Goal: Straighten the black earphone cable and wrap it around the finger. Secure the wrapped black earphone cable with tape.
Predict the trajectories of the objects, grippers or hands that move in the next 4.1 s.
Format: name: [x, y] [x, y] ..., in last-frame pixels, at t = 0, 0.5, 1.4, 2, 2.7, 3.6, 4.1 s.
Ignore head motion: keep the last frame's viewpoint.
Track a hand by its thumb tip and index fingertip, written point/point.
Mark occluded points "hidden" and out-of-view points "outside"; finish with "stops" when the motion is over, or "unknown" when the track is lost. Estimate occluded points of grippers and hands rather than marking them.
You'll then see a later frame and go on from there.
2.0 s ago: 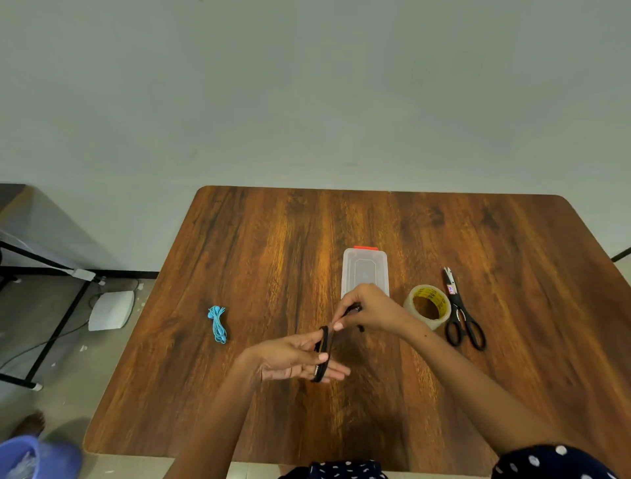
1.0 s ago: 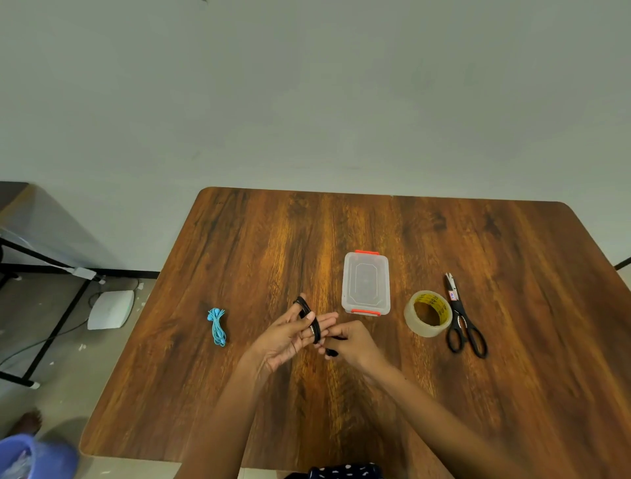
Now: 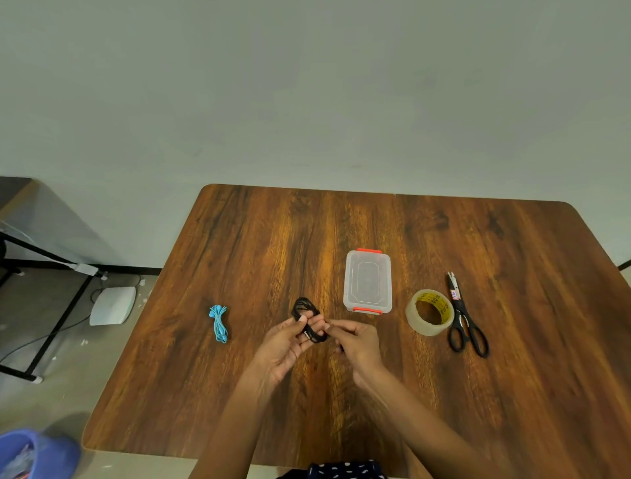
black earphone cable: [310, 320] [309, 320] [309, 323] [309, 313] [305, 313] [328, 318] [393, 324]
left hand: [308, 321]/[317, 316] [316, 326]/[325, 324] [316, 325]/[327, 322] [321, 318]/[330, 313] [316, 319]/[322, 314] [335, 316]/[340, 317] [399, 322]/[403, 324]
right hand: [327, 326]/[326, 320] [320, 327]/[314, 317] [315, 334]/[310, 323] [323, 323]/[320, 309] [319, 323]/[311, 314] [376, 317]/[372, 320] [427, 333]/[425, 316]

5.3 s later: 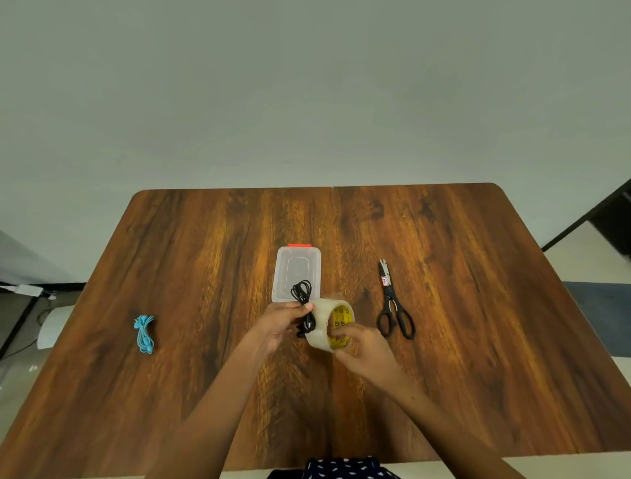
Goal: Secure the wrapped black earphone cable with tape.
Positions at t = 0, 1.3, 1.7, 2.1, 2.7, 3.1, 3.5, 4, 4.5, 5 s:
black earphone cable: [305, 308] [298, 313] [290, 303] [312, 299] [305, 311] [298, 307] [297, 313] [307, 315] [314, 316] [331, 314]
roll of clear tape: [329, 324] [321, 321] [324, 319] [320, 323] [320, 324] [325, 318] [321, 320] [327, 325] [338, 329] [349, 327]
left hand: [314, 309]/[314, 307] [306, 314]/[307, 322] [297, 303]/[303, 306] [320, 297]/[321, 299] [314, 310]/[313, 305] [306, 306]/[308, 303] [305, 314]/[307, 310] [314, 317]/[315, 312] [322, 316]/[325, 310] [337, 313]/[340, 308]
right hand: [338, 346]/[331, 335] [337, 294]/[338, 302] [337, 299]/[337, 302] [327, 310]/[327, 307] [314, 337]/[312, 315] [321, 332]/[324, 298] [319, 334]/[313, 301] [324, 340]/[319, 312] [342, 343]/[337, 305] [388, 324]/[391, 316]

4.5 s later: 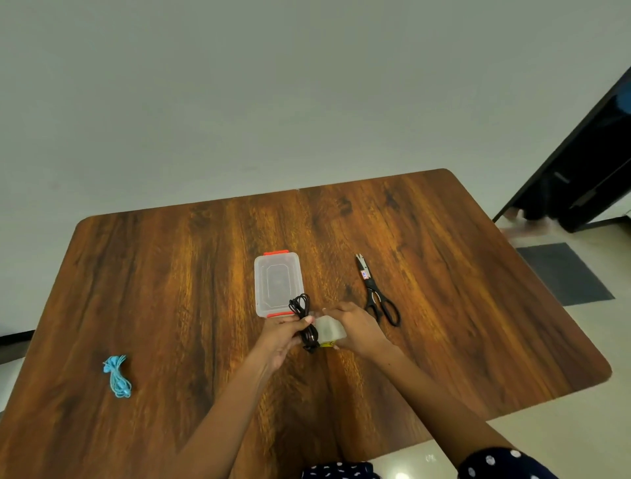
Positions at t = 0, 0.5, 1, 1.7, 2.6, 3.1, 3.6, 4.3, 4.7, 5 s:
black earphone cable: [305, 322] [321, 316] [317, 313] [314, 311] [304, 323] [303, 325] [303, 325] [301, 328] [303, 327] [294, 334]
roll of clear tape: [329, 330] [340, 326] [341, 329] [338, 331] [334, 333] [333, 334] [328, 336] [327, 333] [320, 341] [320, 341]
black scissors: [373, 290] [375, 289] [375, 298] [400, 362] [374, 390] [366, 379] [362, 371] [362, 370] [372, 356] [377, 323]
left hand: [312, 320]/[314, 314] [327, 315]/[328, 309] [322, 310]/[325, 308] [319, 309]/[321, 302] [307, 320]/[307, 310] [306, 323]/[310, 316] [307, 321]/[310, 316] [305, 326]/[310, 318] [305, 324]/[312, 316] [295, 330]/[305, 323]
right hand: [335, 343]/[324, 307] [375, 316]/[376, 307] [371, 313]/[375, 317] [412, 356]/[386, 379] [391, 378]/[366, 404] [385, 373]/[355, 390] [380, 369]/[351, 379] [379, 373]/[351, 379] [392, 349]/[364, 371] [371, 334]/[367, 338]

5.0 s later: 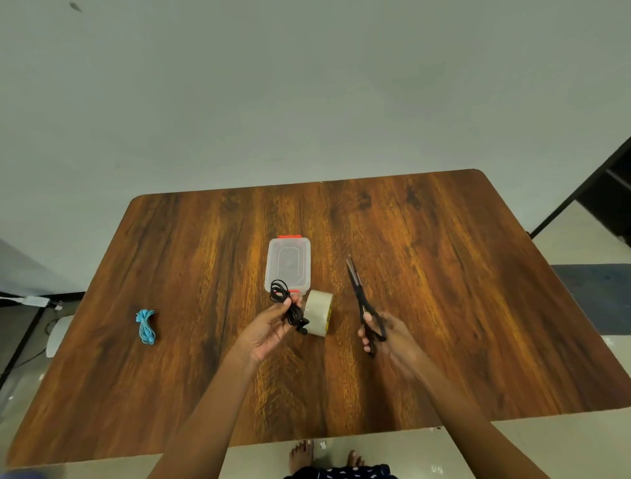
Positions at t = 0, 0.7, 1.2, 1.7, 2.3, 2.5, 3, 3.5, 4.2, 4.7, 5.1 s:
black earphone cable: [289, 305] [275, 320] [279, 320] [281, 325] [276, 313] [279, 313] [270, 302] [278, 312] [285, 313] stops
black scissors: [362, 300] [352, 296] [346, 293] [316, 284] stops
left hand: [291, 302]/[299, 296] [277, 318]/[287, 312] [281, 317]/[290, 314] [285, 322]/[294, 321] [282, 312]/[291, 307] [287, 313]/[292, 312] [274, 298]/[283, 294] [281, 306]/[288, 311] [287, 312]/[291, 305] [295, 320]/[303, 302] [279, 304]/[295, 306]
right hand: [361, 314]/[360, 320] [371, 321]/[362, 321] [362, 314]/[352, 314] [290, 319]/[290, 303] [292, 307]/[294, 300] [288, 307]/[295, 311] [292, 292]/[289, 292] [277, 304]/[281, 300] [283, 309]/[291, 307] [289, 308]/[298, 306] [283, 306]/[293, 304]

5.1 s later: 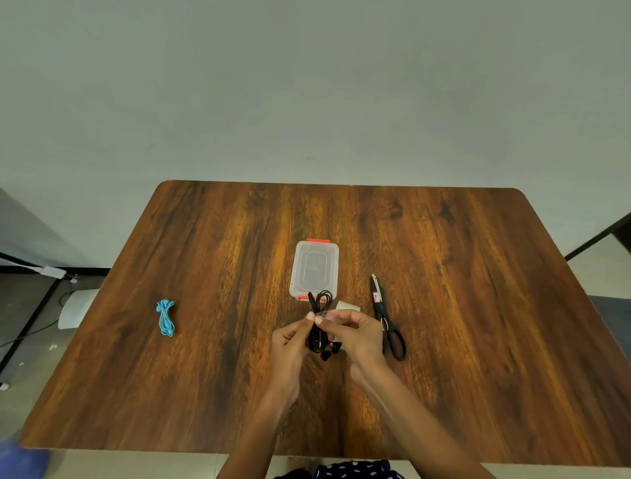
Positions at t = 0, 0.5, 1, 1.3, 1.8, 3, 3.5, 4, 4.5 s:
left hand: [312, 316]/[328, 319] [312, 313]/[328, 317] [320, 321]/[321, 315] [319, 320]/[320, 321] [328, 317]/[328, 323] [311, 309]/[314, 315] [312, 316]/[319, 319] [318, 320]/[323, 327] [318, 317]/[317, 317]
right hand: [316, 319]/[326, 317] [319, 320]/[323, 318] [327, 327]/[330, 323] [327, 325]/[330, 322] [326, 321]/[322, 325] [317, 324]/[316, 326] [320, 321]/[323, 317] [322, 332]/[320, 329] [324, 330]/[321, 323]

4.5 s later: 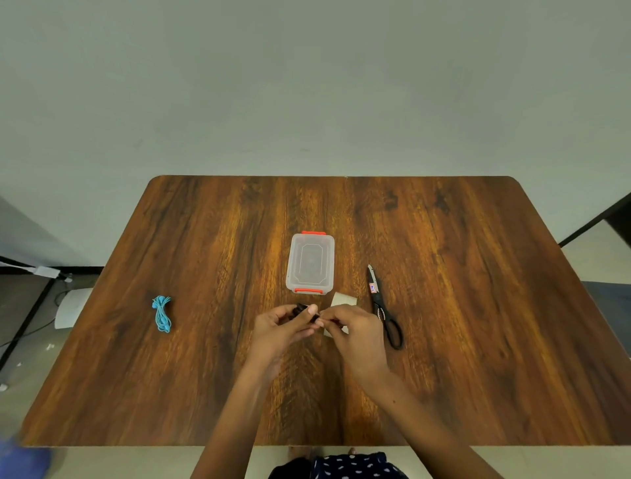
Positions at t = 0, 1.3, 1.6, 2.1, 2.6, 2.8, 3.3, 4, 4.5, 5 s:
black earphone cable: [313, 317] [319, 314] [316, 316] [314, 320] [324, 316] [326, 317] [326, 316] [326, 316] [329, 322] [324, 326]
left hand: [314, 309]/[314, 309] [321, 318]/[320, 309] [315, 317]/[319, 311] [317, 321]/[321, 314] [321, 322]/[325, 308] [322, 324]/[325, 305] [323, 323]/[322, 298] [324, 324]/[318, 309] [328, 325]/[331, 316] [322, 327]/[324, 324]

